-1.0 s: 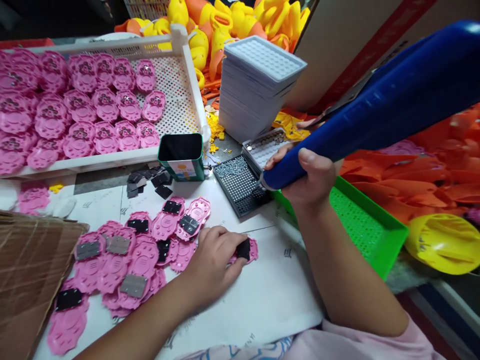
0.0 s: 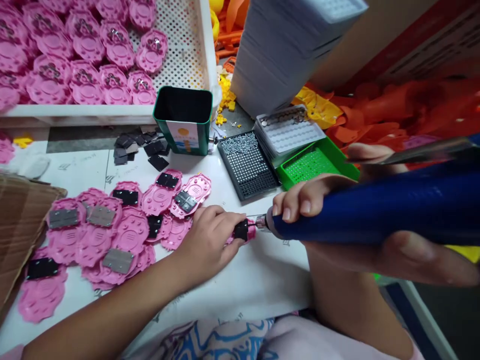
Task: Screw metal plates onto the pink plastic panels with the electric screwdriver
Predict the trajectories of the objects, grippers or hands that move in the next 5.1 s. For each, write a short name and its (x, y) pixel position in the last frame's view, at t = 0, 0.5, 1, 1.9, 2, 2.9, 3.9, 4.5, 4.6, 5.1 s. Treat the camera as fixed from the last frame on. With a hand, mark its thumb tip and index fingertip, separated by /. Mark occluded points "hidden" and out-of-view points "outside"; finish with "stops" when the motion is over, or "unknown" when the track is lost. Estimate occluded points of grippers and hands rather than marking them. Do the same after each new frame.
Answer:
blue electric screwdriver: (379, 207) (350, 206) (390, 214) (462, 69) (460, 69) (417, 206) (336, 258) (368, 208) (387, 152) (372, 109)
pink plastic panel with black plate: (241, 231) (240, 232) (240, 231) (240, 234) (242, 235) (240, 253) stops
left hand: (239, 237)/(248, 220) (240, 238)/(246, 222) (241, 238)/(245, 226) (232, 239)/(244, 235) (232, 240)/(243, 235) (243, 243)/(237, 234) (242, 244)/(237, 234) (247, 250)/(239, 233) (253, 261)/(243, 232) (253, 286)/(245, 230)
right hand: (403, 246)/(388, 157) (370, 247)/(346, 169) (354, 266)/(313, 182) (356, 114)/(340, 103) (355, 114)/(340, 99) (445, 227)/(387, 136) (361, 308)/(332, 208) (422, 215)/(393, 139) (411, 148)/(405, 97) (344, 120)/(335, 100)

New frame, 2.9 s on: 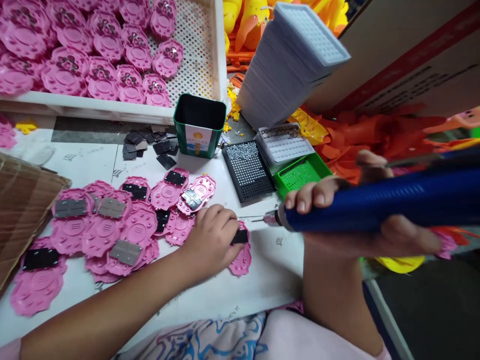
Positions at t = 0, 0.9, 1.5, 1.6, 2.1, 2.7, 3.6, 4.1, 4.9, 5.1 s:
blue electric screwdriver: (386, 203) (333, 239) (355, 204) (368, 165) (357, 133) (383, 136) (338, 217) (332, 229) (350, 204) (367, 143)
pink plastic panel with black plate: (240, 250) (242, 250) (243, 252) (243, 251) (242, 251) (242, 246) (243, 243) stops
left hand: (243, 241)/(238, 232) (241, 242)/(237, 233) (246, 247)/(239, 232) (251, 257)/(243, 230) (250, 281)/(244, 229) (250, 269)/(243, 220) (253, 264)/(242, 217) (254, 264)/(243, 215) (251, 263)/(243, 216) (250, 262)/(243, 216)
right hand: (403, 217)/(369, 154) (351, 271)/(330, 203) (389, 207)/(373, 156) (384, 163)/(380, 128) (337, 139)/(330, 123) (368, 139)/(353, 110) (368, 236)/(347, 179) (357, 257)/(333, 191) (384, 211)/(366, 167) (353, 144)/(340, 128)

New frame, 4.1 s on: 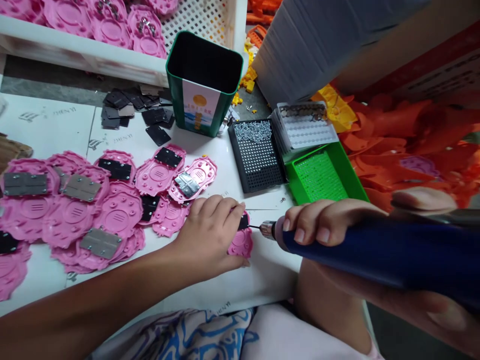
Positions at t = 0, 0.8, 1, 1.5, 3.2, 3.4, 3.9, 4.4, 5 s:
blue electric screwdriver: (386, 252) (444, 224) (479, 122) (433, 122) (374, 227) (373, 228) (392, 241) hidden hidden
pink plastic panel with black plate: (241, 237) (235, 257) (233, 260) (228, 246) (219, 249) (216, 251) (215, 259) (213, 269) hidden
left hand: (249, 260)/(243, 207) (246, 259)/(243, 208) (246, 258)/(242, 208) (247, 259)/(242, 208) (241, 260)/(247, 192) (242, 260)/(246, 192) (243, 256)/(246, 193) (242, 254)/(248, 192) (235, 244)/(245, 210)

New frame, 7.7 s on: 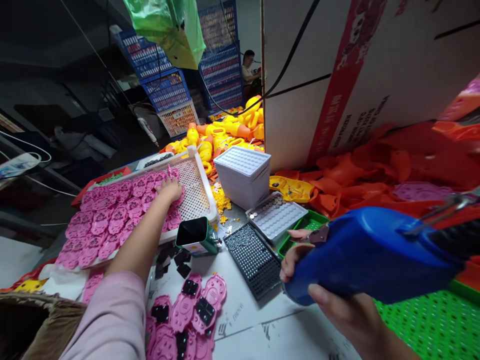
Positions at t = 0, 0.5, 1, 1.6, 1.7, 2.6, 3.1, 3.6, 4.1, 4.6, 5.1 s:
blue electric screwdriver: (367, 260) (366, 258) (359, 247) (409, 235) (402, 237) (397, 234) (388, 228) (393, 227) (381, 236) (378, 244) (357, 278)
pink plastic panel: hidden (169, 183) (171, 193) outside outside outside outside outside outside outside outside
black metal plate: hidden hidden hidden hidden hidden hidden (183, 264) (184, 257) outside outside outside
left hand: (182, 188)/(176, 182) (183, 190)/(178, 180) (183, 202)/(187, 183) outside outside (184, 283)/(182, 288) (186, 275)/(183, 274) (179, 265)/(186, 255) outside outside outside
right hand: (306, 279)/(296, 244) (305, 280)/(295, 249) (306, 275)/(296, 268) (332, 272)/(315, 234) (335, 281)/(315, 243) (322, 268)/(327, 263) (326, 266)/(320, 227) (327, 264)/(332, 244) (325, 265)/(328, 245) (323, 262)/(324, 232) (324, 287)/(319, 245)

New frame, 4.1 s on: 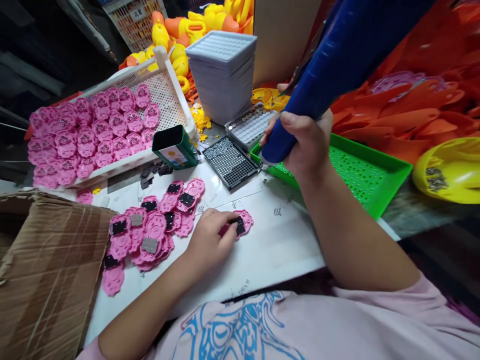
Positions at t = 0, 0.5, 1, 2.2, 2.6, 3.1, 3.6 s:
blue electric screwdriver: (334, 65) (328, 77) (299, 101) (284, 115) (278, 114) (262, 124) (246, 103)
pink plastic panel: (235, 226) (235, 220) (233, 221) (237, 217) (238, 217) (237, 215) (232, 216)
left hand: (232, 224)/(239, 220) (237, 232)/(242, 224) (237, 231)/(245, 216) (239, 225)/(240, 222) (239, 225)/(240, 227) (238, 224)/(239, 228) (235, 224)/(239, 226)
right hand: (278, 118)/(286, 108) (277, 120)/(284, 97) (271, 124)/(276, 96) (265, 123)/(270, 105) (264, 113)/(264, 97) (260, 108)/(253, 97) (231, 115)/(238, 119)

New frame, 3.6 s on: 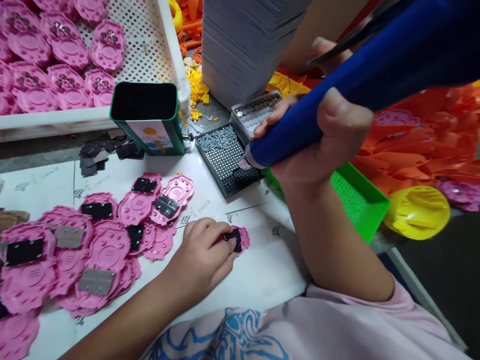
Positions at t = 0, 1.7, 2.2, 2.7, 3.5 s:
blue electric screwdriver: (360, 85) hidden (325, 217) (331, 182) (347, 81)
left hand: (232, 248)/(235, 250) (232, 247)/(235, 251) (231, 248)/(235, 251) (232, 248)/(233, 253) (224, 256)/(238, 241)

